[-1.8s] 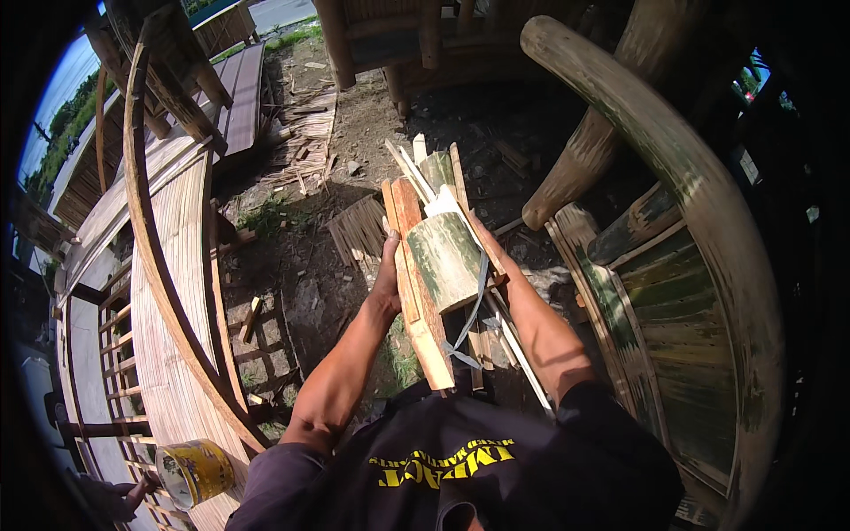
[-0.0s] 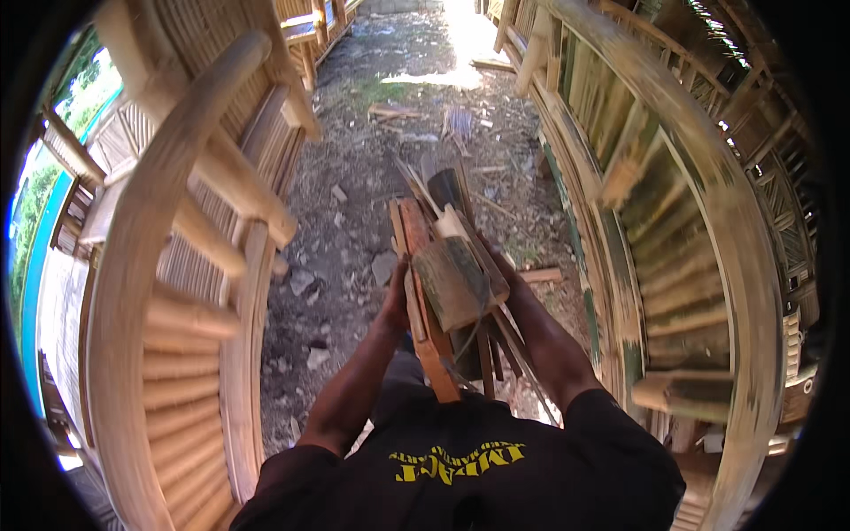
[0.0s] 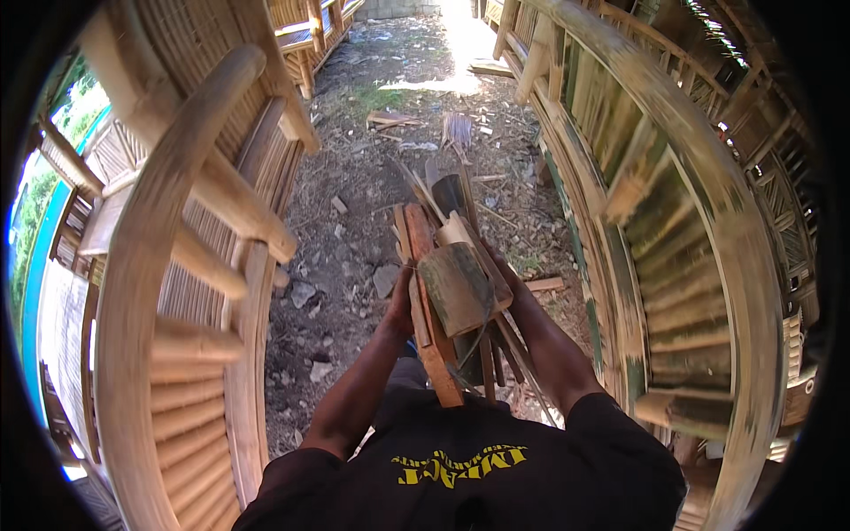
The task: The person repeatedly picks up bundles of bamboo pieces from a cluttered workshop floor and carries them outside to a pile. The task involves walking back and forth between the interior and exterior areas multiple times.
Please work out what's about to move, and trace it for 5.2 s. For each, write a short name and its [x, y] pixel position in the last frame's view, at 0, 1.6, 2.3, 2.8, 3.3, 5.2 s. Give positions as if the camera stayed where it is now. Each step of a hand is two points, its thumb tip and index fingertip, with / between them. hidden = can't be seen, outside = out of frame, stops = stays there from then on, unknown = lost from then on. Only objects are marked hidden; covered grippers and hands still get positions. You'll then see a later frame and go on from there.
bundle of bamboo and wood offcuts with grey strap: [454, 285] [433, 10] outside outside outside hidden
left hand: [407, 262]/[438, 262] [426, 1]/[435, 6] outside outside outside outside
right hand: [485, 238]/[458, 237] [449, 5]/[442, 9] outside outside outside outside

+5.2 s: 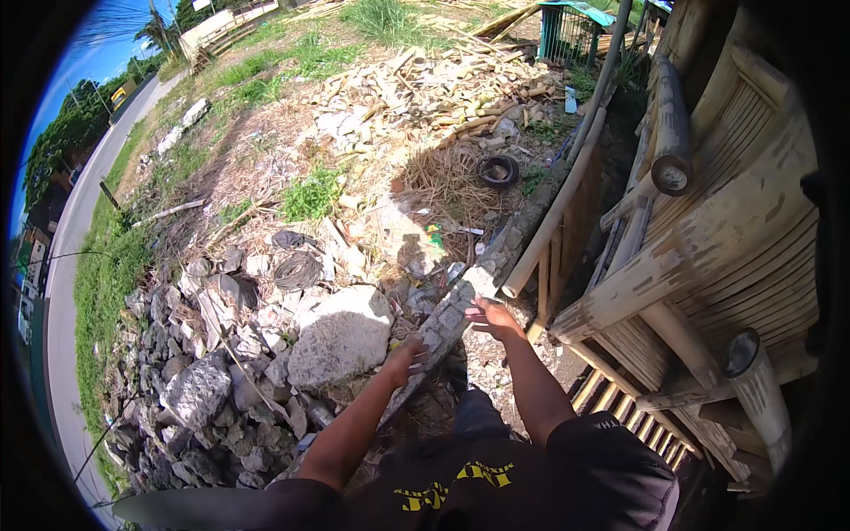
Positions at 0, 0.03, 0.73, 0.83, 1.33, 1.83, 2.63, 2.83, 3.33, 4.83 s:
left hand: [420, 332]/[422, 331] [422, 358]/[424, 358] [530, 523]/[524, 514] outside outside outside unknown
right hand: [481, 285]/[475, 290] [482, 315]/[475, 321] outside outside outside unknown

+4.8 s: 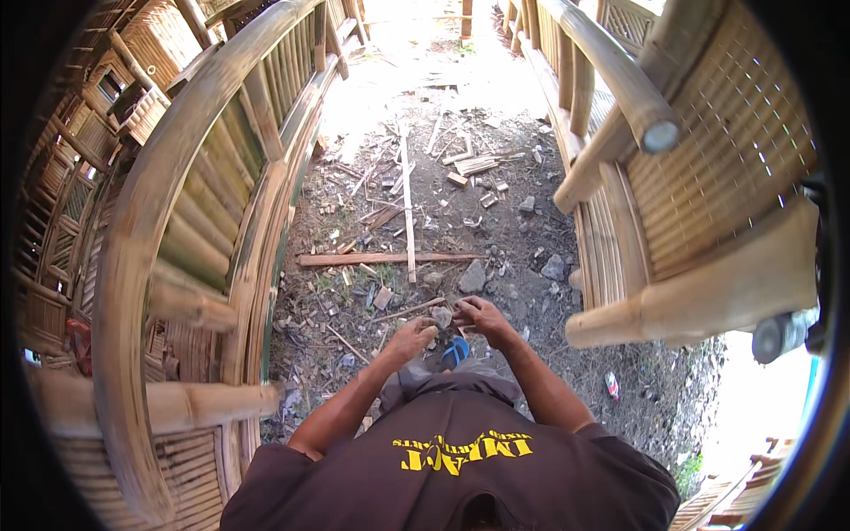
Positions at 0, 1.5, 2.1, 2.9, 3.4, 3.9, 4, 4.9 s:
left hand: [437, 327]/[436, 322] [405, 40]/[404, 46] [379, 16]/[377, 20] [319, 18]/[319, 22] [276, 26]/[274, 29] [233, 52]/[234, 56] [225, 58]/[226, 61] [219, 132]/[220, 135]
right hand: [459, 301]/[455, 304] [410, 23]/[410, 28] [377, 12]/[377, 15] [317, 13]/[318, 16] [272, 30]/[272, 33] [229, 49]/[230, 52] [222, 53]/[224, 56] [214, 135]/[215, 137]

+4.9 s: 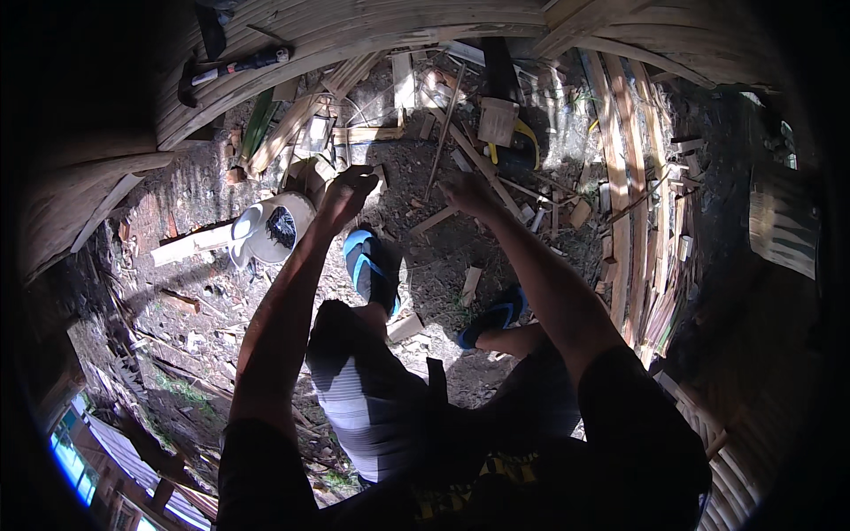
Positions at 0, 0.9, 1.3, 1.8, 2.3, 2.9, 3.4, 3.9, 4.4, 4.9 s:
bundle of wide split bamboo pieces: [290, 122] [290, 122] [365, 76] [386, 77] [424, 164] [424, 164] [411, 153] [417, 164] [510, 214] [573, 270]
bunch of thin bamboo slats: [449, 130] [432, 95] [462, 52] [451, 67] [477, 110] [593, 191] [549, 160] [506, 181] [562, 226] [603, 309]
left hand: [372, 182]/[372, 175] [388, 95]/[392, 82] [348, 76]/[338, 67] [388, 117]/[368, 86] [391, 187]/[395, 168] [356, 144]/[341, 123] [396, 168]/[395, 150] [419, 189]/[422, 160] [528, 201]/[536, 200] [597, 268]/[598, 253]
right hand: [443, 185]/[450, 186] [414, 123]/[433, 118] [463, 65]/[465, 60] [469, 99]/[467, 73] [498, 134]/[499, 111] [590, 162]/[587, 160] [541, 156]/[542, 151] [497, 161]/[491, 155] [564, 204]/[543, 193] [612, 291]/[594, 277]

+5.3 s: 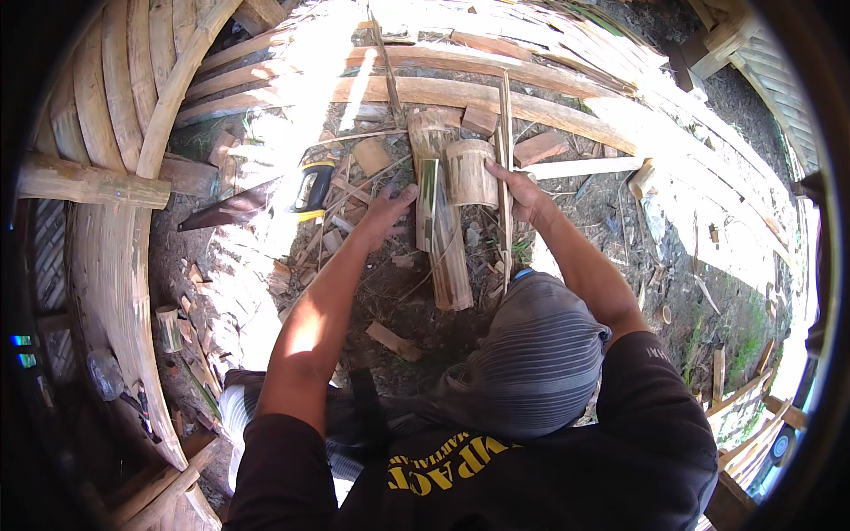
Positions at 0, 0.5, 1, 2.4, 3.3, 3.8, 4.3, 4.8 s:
bundle of wide split bamboo pieces: [441, 210] [451, 236] [436, 229] [455, 184] [486, 108] [500, 94] [521, 95] outside
bunch of thin bamboo slats: [505, 179] [444, 187] [434, 186] [559, 137] [664, 239] [644, 194] [645, 157] outside
left hand: [417, 187]/[392, 189] [422, 190]/[437, 195] [405, 200]/[429, 198] [412, 158]/[443, 153] [470, 53]/[484, 68] [486, 27]/[514, 55] [502, 38]/[526, 60] outside
right hand: [486, 163]/[476, 178] [439, 174]/[449, 180] [443, 212]/[454, 177] [576, 176]/[572, 150] [671, 219]/[681, 233] [661, 188]/[658, 194] [656, 147]/[651, 148] outside

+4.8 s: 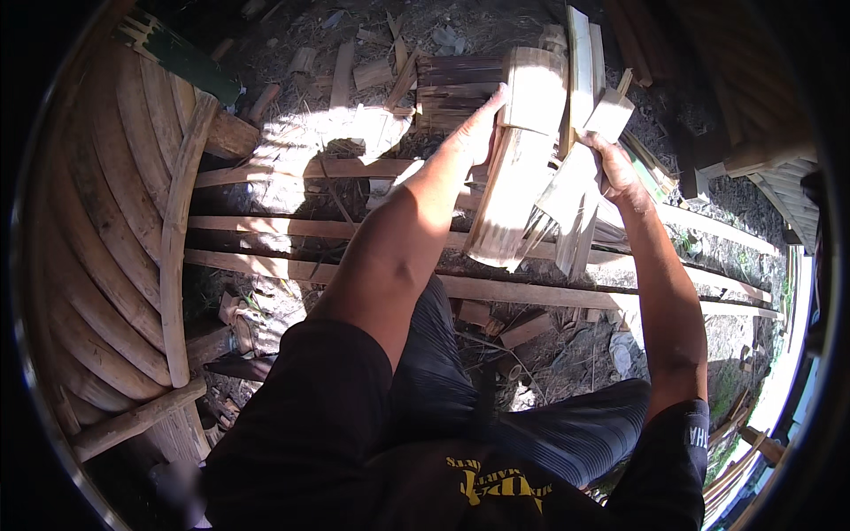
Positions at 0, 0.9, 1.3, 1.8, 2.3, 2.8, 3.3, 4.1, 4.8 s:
bundle of wide split bamboo pieces: [521, 153] [376, 127] [470, 106] [494, 122] [379, 78] [366, 88] [387, 86] [454, 461] hidden
bunch of thin bamboo slats: [579, 166] [411, 121] [494, 91] [516, 108] [401, 61] [396, 69] [418, 69] [605, 325] hidden
left hand: [497, 90]/[524, 107] [376, 110]/[368, 107] [436, 80]/[454, 88] [472, 118]/[485, 126] [349, 51]/[357, 66] [320, 67]/[345, 75] [338, 69]/[361, 76] [179, 450]/[327, 355] unknown
right hand: [583, 138]/[578, 138] [407, 116]/[400, 121] [480, 61]/[469, 70] [508, 87]/[505, 101] [407, 29]/[397, 52] [405, 35]/[384, 56] [427, 39]/[404, 59] [626, 102]/[503, 231] unknown

